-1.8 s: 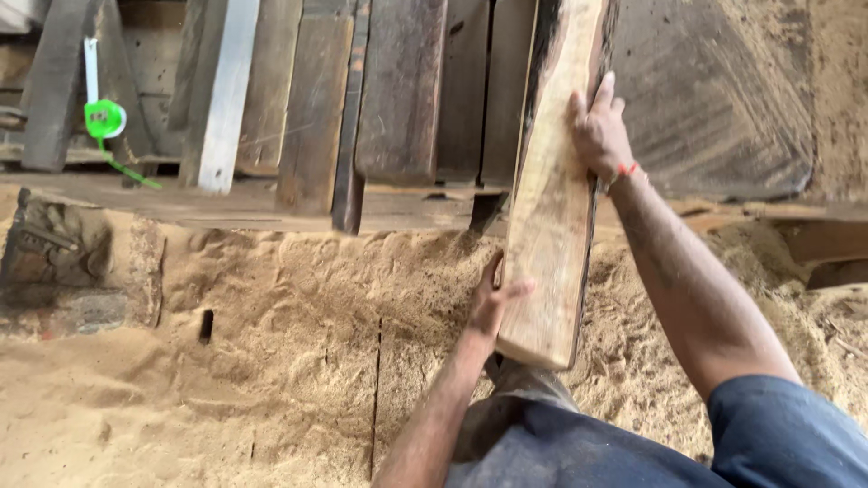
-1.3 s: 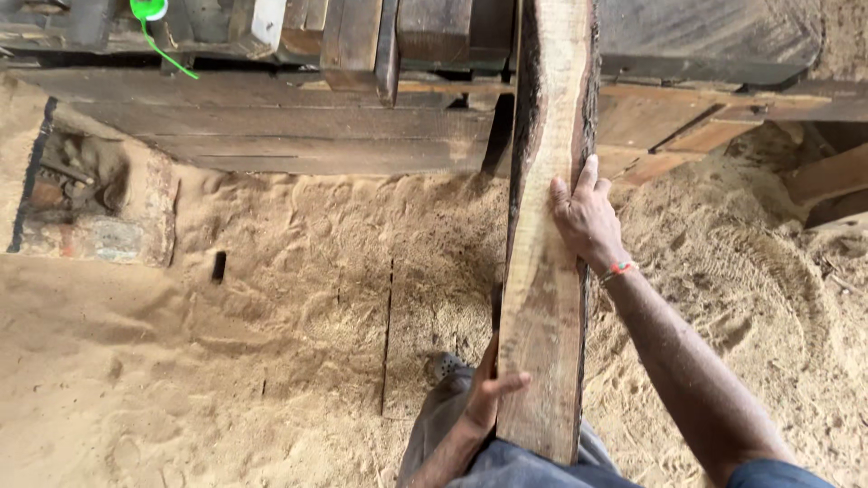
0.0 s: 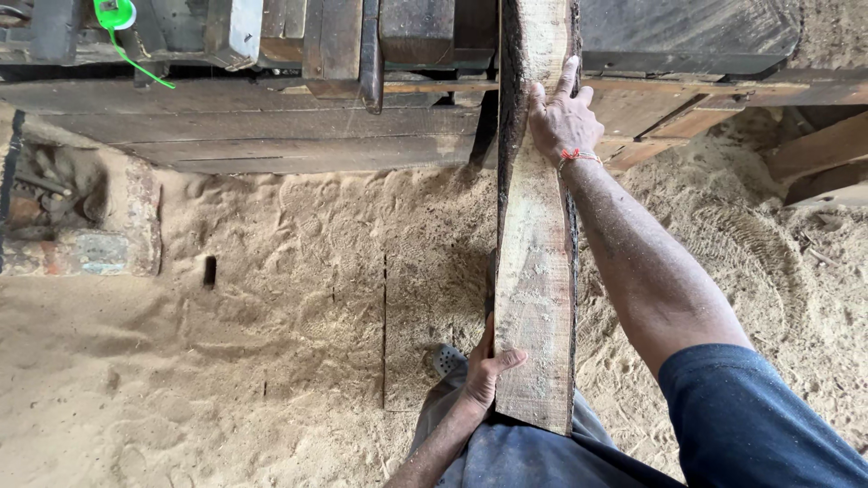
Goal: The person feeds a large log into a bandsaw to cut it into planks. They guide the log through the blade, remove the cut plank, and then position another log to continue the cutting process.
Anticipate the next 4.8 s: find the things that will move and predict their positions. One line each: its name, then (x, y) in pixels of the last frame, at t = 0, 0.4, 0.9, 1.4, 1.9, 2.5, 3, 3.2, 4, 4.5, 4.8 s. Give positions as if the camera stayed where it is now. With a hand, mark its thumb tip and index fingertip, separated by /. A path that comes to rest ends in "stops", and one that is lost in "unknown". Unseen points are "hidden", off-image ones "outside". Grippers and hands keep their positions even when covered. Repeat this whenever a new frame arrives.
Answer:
bark-edged wooden log slab: (537, 210) (538, 207) (539, 202) (536, 195) (534, 194) (549, 183) (549, 167) (549, 160) (546, 130) (539, 108) (543, 98)
left hand: (522, 357)/(503, 307) (525, 350)/(496, 304) (539, 353)/(496, 295) (543, 340)/(495, 283) (537, 326)/(504, 298) (547, 303)/(515, 266) (549, 271)/(518, 256) (548, 259)/(516, 243) (539, 218)/(511, 214) (533, 188)/(509, 196) (536, 168)/(512, 177)
right hand: (536, 82)/(583, 53) (537, 78)/(583, 47) (537, 70)/(583, 38) (539, 58)/(585, 28) (545, 119)/(587, 87) (557, 285)/(597, 247) (556, 261)/(598, 224) (556, 249)/(599, 213) (550, 205)/(594, 170) (545, 173)/(589, 140) (548, 155)/(593, 123)

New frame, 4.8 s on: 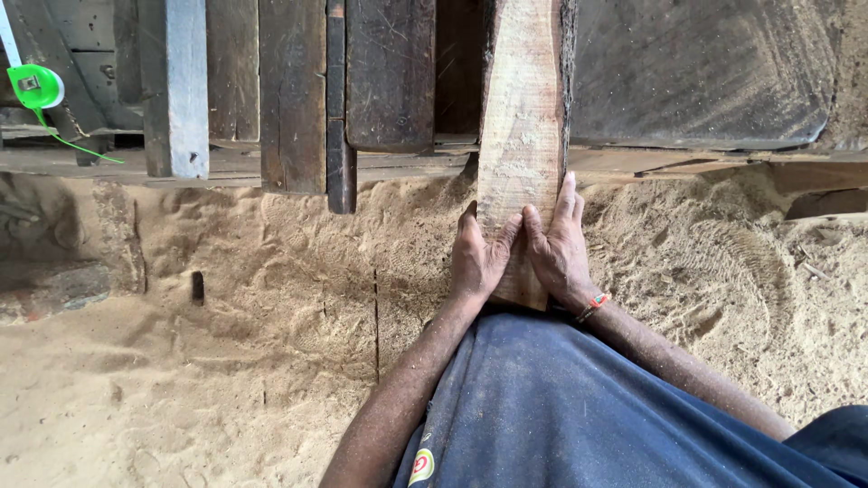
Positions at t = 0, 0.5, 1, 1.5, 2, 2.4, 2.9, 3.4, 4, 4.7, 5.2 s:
bark-edged wooden log slab: (523, 146) (521, 119) (517, 94) (519, 67) (523, 44) (519, 18) (531, 8) (541, 26) (532, 86) (542, 94) (531, 93)
left hand: (514, 224)/(491, 222) (515, 186)/(488, 185) (512, 144)/(486, 158) outside outside outside (446, 18)/outside (535, 116)/(536, 115) (522, 192)/(488, 169) (532, 193)/(486, 172) (521, 174)/(480, 154)
right hand: (528, 210)/(576, 173) (525, 173)/(573, 136) (524, 129)/(572, 93) (523, 126)/(574, 95) (522, 114)/(571, 83) (530, 145)/(532, 145) (533, 152)/(524, 164) (552, 139)/(536, 149) (547, 197)/(537, 207) (550, 201)/(585, 170) (544, 171)/(582, 147)

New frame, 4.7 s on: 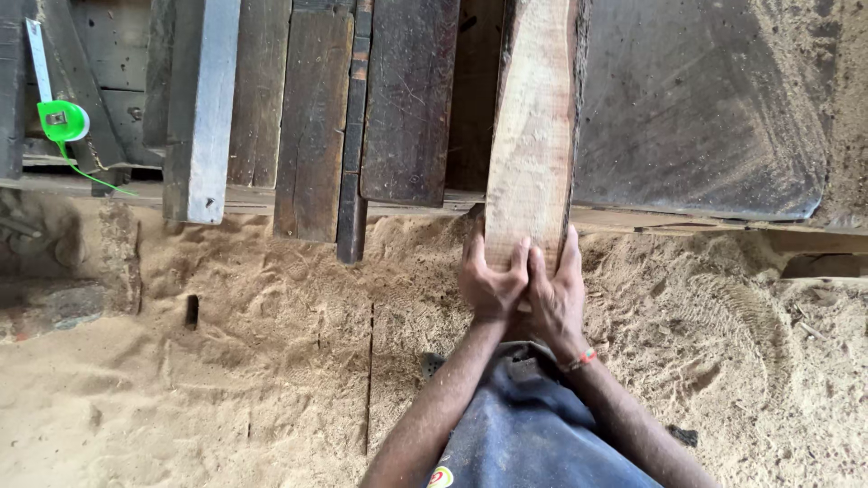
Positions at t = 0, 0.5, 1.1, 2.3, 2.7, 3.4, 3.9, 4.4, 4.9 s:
bark-edged wooden log slab: (533, 146) (523, 145) (515, 120) (521, 91) (519, 83) (529, 56) stops
left hand: (520, 238)/(477, 214) (511, 218)/(472, 197) (506, 164)/(469, 147) (515, 112)/(479, 101) (514, 97)/(479, 87) (529, 66)/(490, 57) (534, 51)/(495, 39) (535, 40)/(499, 30) (535, 38)/(505, 31)
right hand: (536, 248)/(572, 220) (531, 219)/(569, 197) (525, 161)/(554, 141) (534, 109)/(561, 90) (531, 95)/(558, 77) (543, 63)/(574, 46) (550, 46)/(581, 31) (551, 35)/(567, 36) (552, 30)/(567, 33)

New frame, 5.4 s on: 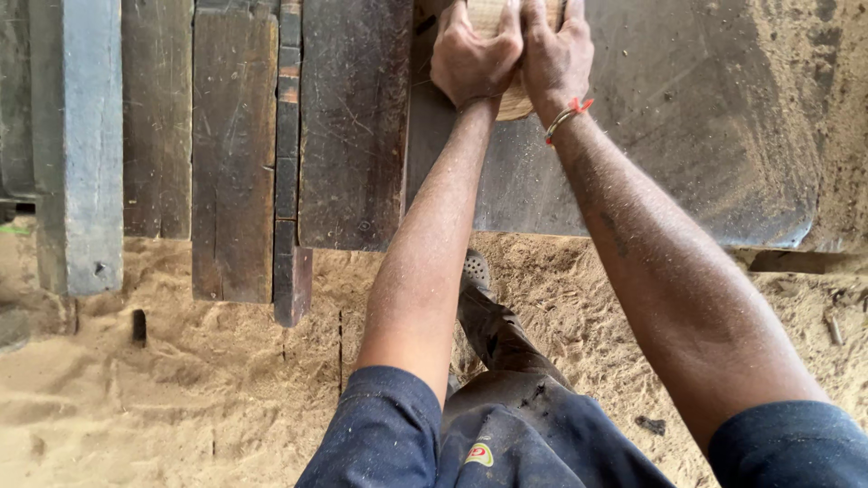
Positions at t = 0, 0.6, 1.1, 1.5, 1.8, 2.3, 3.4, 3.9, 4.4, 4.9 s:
bark-edged wooden log slab: (507, 27) (509, 32) (521, 21) (527, 22) (525, 8) outside outside outside (624, 196) (585, 318)
left hand: (510, 5)/outside (530, 32)/(470, 19) (542, 32)/(477, 1) (514, 56)/outside (511, 54)/outside (510, 37)/outside (501, 34)/outside (477, 49)/(440, 9) (493, 300)/(443, 280) (577, 443)/(561, 376)
right hand: (533, 0)/outside (563, 0)/(567, 5) outside outside outside outside outside outside (646, 242)/(674, 207) (634, 231)/(680, 204)

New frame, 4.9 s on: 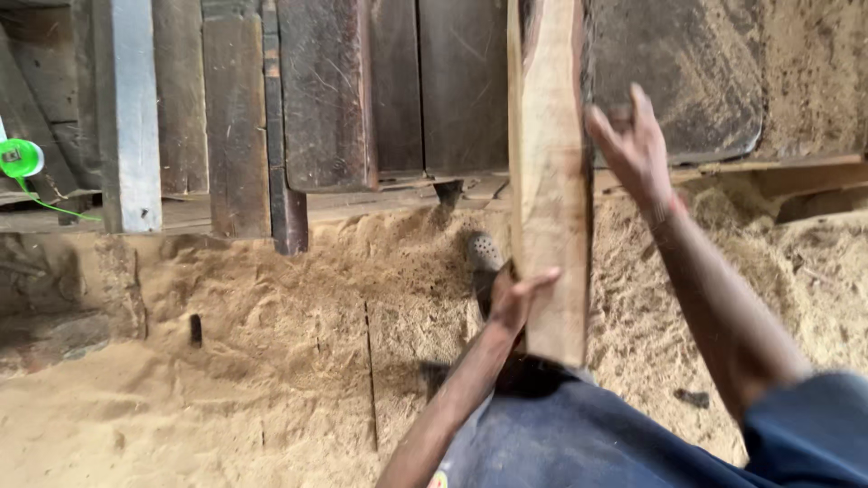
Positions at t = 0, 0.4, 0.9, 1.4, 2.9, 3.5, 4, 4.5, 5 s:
bark-edged wooden log slab: (551, 176) (467, 230) (414, 321) (405, 296) (399, 256) (399, 232) (385, 204) (389, 176) (385, 159)
left hand: (551, 276)/(544, 246) (448, 360)/(428, 327) outside/(393, 432) (401, 436)/(398, 390) (385, 395)/(406, 343) (392, 350)/(413, 315) (375, 306)/(395, 272) (380, 268)/(400, 238) (378, 259)/(389, 230)
right hand: (593, 108)/(628, 74) (495, 95)/(513, 69) (424, 224)/(460, 179) (392, 189)/(429, 147) (393, 135)/(443, 100) (384, 201)/(449, 156) (372, 242)/(415, 196) (372, 202)/(416, 160) (366, 197)/(414, 155)

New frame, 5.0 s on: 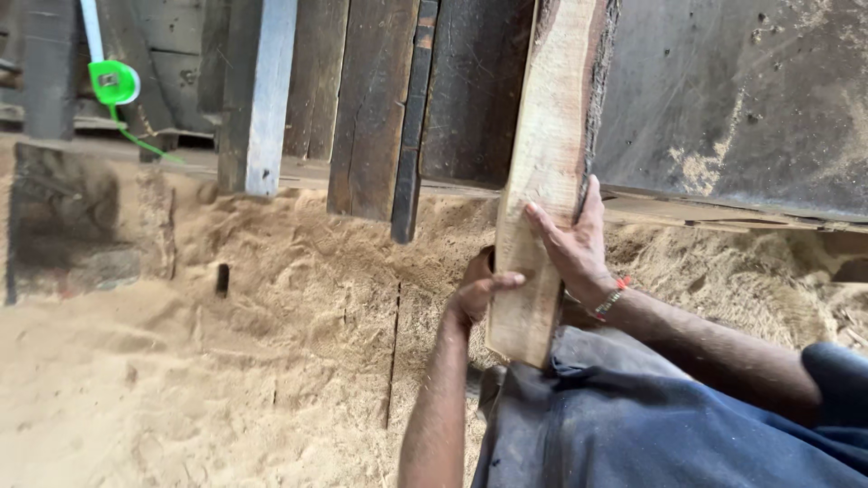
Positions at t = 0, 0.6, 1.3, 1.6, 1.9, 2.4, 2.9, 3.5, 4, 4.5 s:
bark-edged wooden log slab: (553, 169) (539, 142) (548, 132) (544, 120) (557, 85) (592, 45) (601, 22) (599, 7) outside outside
left hand: (522, 279)/(524, 246) (546, 276)/(478, 214) (548, 247)/(480, 197) (559, 229)/(479, 182) (560, 190)/(489, 147) (587, 139)/(528, 85) (613, 76)/(549, 21) (611, 32)/outside (610, 11)/outside outside
right hand: (529, 210)/(584, 172) (548, 254)/(548, 218) (571, 239)/(558, 206) (569, 221)/(554, 190) (588, 187)/(573, 162) (625, 132)/(605, 111) (644, 70)/(621, 48) (642, 27)/(621, 17) (642, 5)/(623, 3) (656, 4)/(644, 19)

